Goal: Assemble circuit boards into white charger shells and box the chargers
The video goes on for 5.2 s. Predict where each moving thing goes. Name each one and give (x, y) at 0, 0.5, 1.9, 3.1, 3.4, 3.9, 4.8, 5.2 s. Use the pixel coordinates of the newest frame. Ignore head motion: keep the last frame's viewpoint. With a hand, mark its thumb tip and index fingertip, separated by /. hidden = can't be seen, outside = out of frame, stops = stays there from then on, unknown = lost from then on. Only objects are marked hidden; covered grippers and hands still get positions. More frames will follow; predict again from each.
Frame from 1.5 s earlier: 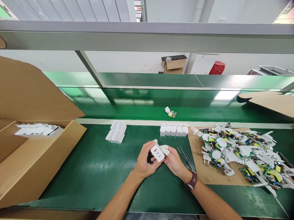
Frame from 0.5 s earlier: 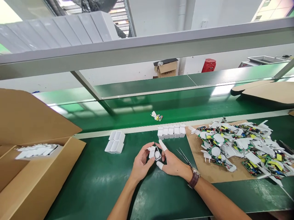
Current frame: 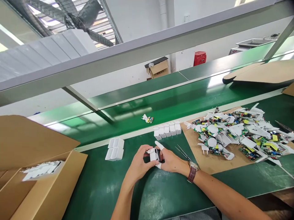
white charger with plug cap: (154, 156) (155, 156) (152, 135) stops
white charger shell: (117, 154) (117, 154) hidden (131, 154) (139, 157) (141, 157) (147, 158) (147, 158)
circuit board with white plug cap: (148, 119) (148, 119) (132, 122) (140, 178) (135, 177) (130, 154) (130, 151) (132, 151)
left hand: (156, 161)/(153, 150) (159, 161)/(156, 152) (136, 119)/(133, 118) (127, 159)/(128, 159) (131, 157)/(138, 153) (145, 161)/(139, 146) (148, 161)/(146, 146) (148, 161)/(144, 145)
right hand: (157, 166)/(153, 147) (157, 166)/(153, 149) (159, 164)/(153, 154) (157, 169)/(153, 158) (160, 171)/(148, 161) (158, 158)/(150, 150) (158, 162)/(149, 150) (158, 162)/(149, 149)

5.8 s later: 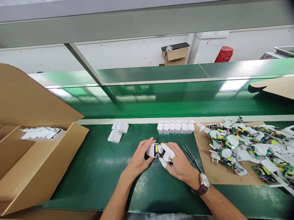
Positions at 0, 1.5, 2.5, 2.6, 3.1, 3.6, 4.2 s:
left hand: (152, 154)/(153, 138) (155, 158)/(142, 134) (153, 153)/(149, 138) (153, 153)/(150, 138) (152, 154)/(146, 136) (151, 153)/(148, 136) (157, 163)/(147, 141)
right hand: (164, 158)/(160, 144) (162, 154)/(155, 149) (161, 156)/(158, 146) (161, 155)/(157, 146) (161, 154)/(154, 148) (161, 154)/(157, 147) (159, 153)/(153, 154)

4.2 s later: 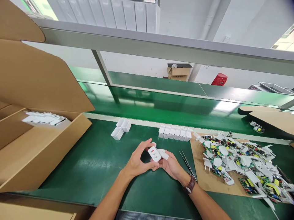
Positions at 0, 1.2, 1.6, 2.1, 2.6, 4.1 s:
white charger shell: (154, 153) (157, 160) (156, 157) (151, 143) (157, 131) (156, 131)
white charger shell: (117, 133) (117, 133) (117, 133) (117, 133) (117, 133) (148, 150)
left hand: (156, 162)/(151, 139) (157, 165)/(161, 159) (157, 163)/(159, 160) (153, 149)/(153, 142) (156, 134)/(156, 127) (147, 155)/(146, 137)
right hand: (160, 152)/(153, 154) (154, 166)/(156, 143) (154, 166)/(157, 143) (154, 167)/(159, 143) (159, 166)/(156, 156) unknown

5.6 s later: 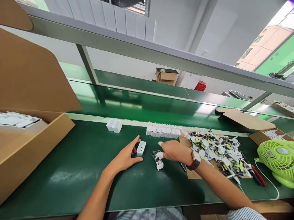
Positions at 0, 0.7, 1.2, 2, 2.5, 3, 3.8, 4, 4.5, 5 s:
white charger shell: (141, 149) (142, 147) (142, 144) (148, 145) (149, 145) (151, 146) (151, 147) (151, 147) (149, 147) (148, 147)
circuit board with white plug cap: (158, 158) (157, 155) (154, 148) (163, 142) (156, 146) (157, 146) (157, 146) (150, 148) (147, 148) (144, 148)
left hand: (141, 157)/(138, 136) (142, 156)/(141, 137) (141, 150)/(139, 134) (146, 151)/(145, 139) (145, 151)/(149, 139) (146, 152)/(152, 141) (149, 154)/(152, 142) (146, 154)/(151, 143) (145, 149)/(143, 136) (149, 152)/(141, 133)
right hand: (163, 152)/(163, 150) (161, 163)/(157, 150) (157, 154)/(154, 142) (162, 152)/(162, 139) (159, 156)/(158, 142) (158, 156)/(157, 142) (155, 156)/(157, 142) (160, 151)/(159, 142) (153, 153)/(147, 146) (151, 154)/(146, 147)

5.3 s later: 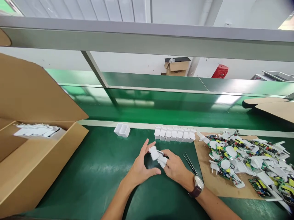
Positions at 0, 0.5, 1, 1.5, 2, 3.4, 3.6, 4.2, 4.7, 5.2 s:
white charger shell: (159, 156) (158, 156) (159, 157) (157, 161) (160, 161) (162, 157) (159, 157) (152, 162) stops
metal tweezers: (190, 164) (190, 164) (190, 164) (190, 164) (190, 164) (190, 164) (190, 164) (190, 164) (172, 167) (179, 155)
left hand: (159, 172)/(146, 140) (154, 159)/(152, 148) (152, 157)/(151, 146) (156, 165)/(148, 142) (164, 171)/(158, 152) (160, 169)/(147, 141) (161, 166)/(150, 143) (158, 164)/(152, 153) (156, 164)/(150, 150) (156, 165)/(154, 150)
right hand: (164, 162)/(157, 158) (162, 163)/(156, 157) (160, 164)/(158, 157) (160, 163)/(156, 155) (163, 159)/(155, 159) (163, 162)/(158, 157) (164, 159)/(162, 153) (192, 169)/(190, 170) (176, 166)/(168, 157) (170, 155)/(168, 151)

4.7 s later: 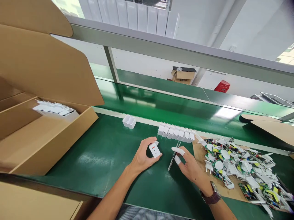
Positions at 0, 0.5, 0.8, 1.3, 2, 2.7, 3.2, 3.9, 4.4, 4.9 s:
white charger shell: (154, 150) (156, 150) (159, 153) (159, 154) (159, 154) (159, 154) (159, 154) (157, 153) (150, 147) (151, 148)
metal tweezers: (174, 156) (182, 147) (182, 152) (182, 153) (183, 150) (182, 147) (182, 142) (188, 157) (203, 159) (203, 159)
left hand: (159, 153)/(156, 140) (158, 155)/(159, 142) (160, 157)/(162, 146) (160, 155)/(163, 148) (160, 155)/(163, 150) (159, 155)/(163, 151) (160, 154)/(162, 151) (162, 157)/(161, 147) (149, 135)/(154, 144) (151, 137)/(154, 145)
right hand: (177, 157)/(171, 148) (174, 146)/(171, 144) (173, 154)/(172, 150) (169, 154)/(165, 152) (168, 152)/(165, 152) (167, 151)/(163, 152) (166, 149)/(164, 151) (184, 156)/(177, 153) (169, 165)/(170, 147) (165, 168)/(158, 159)

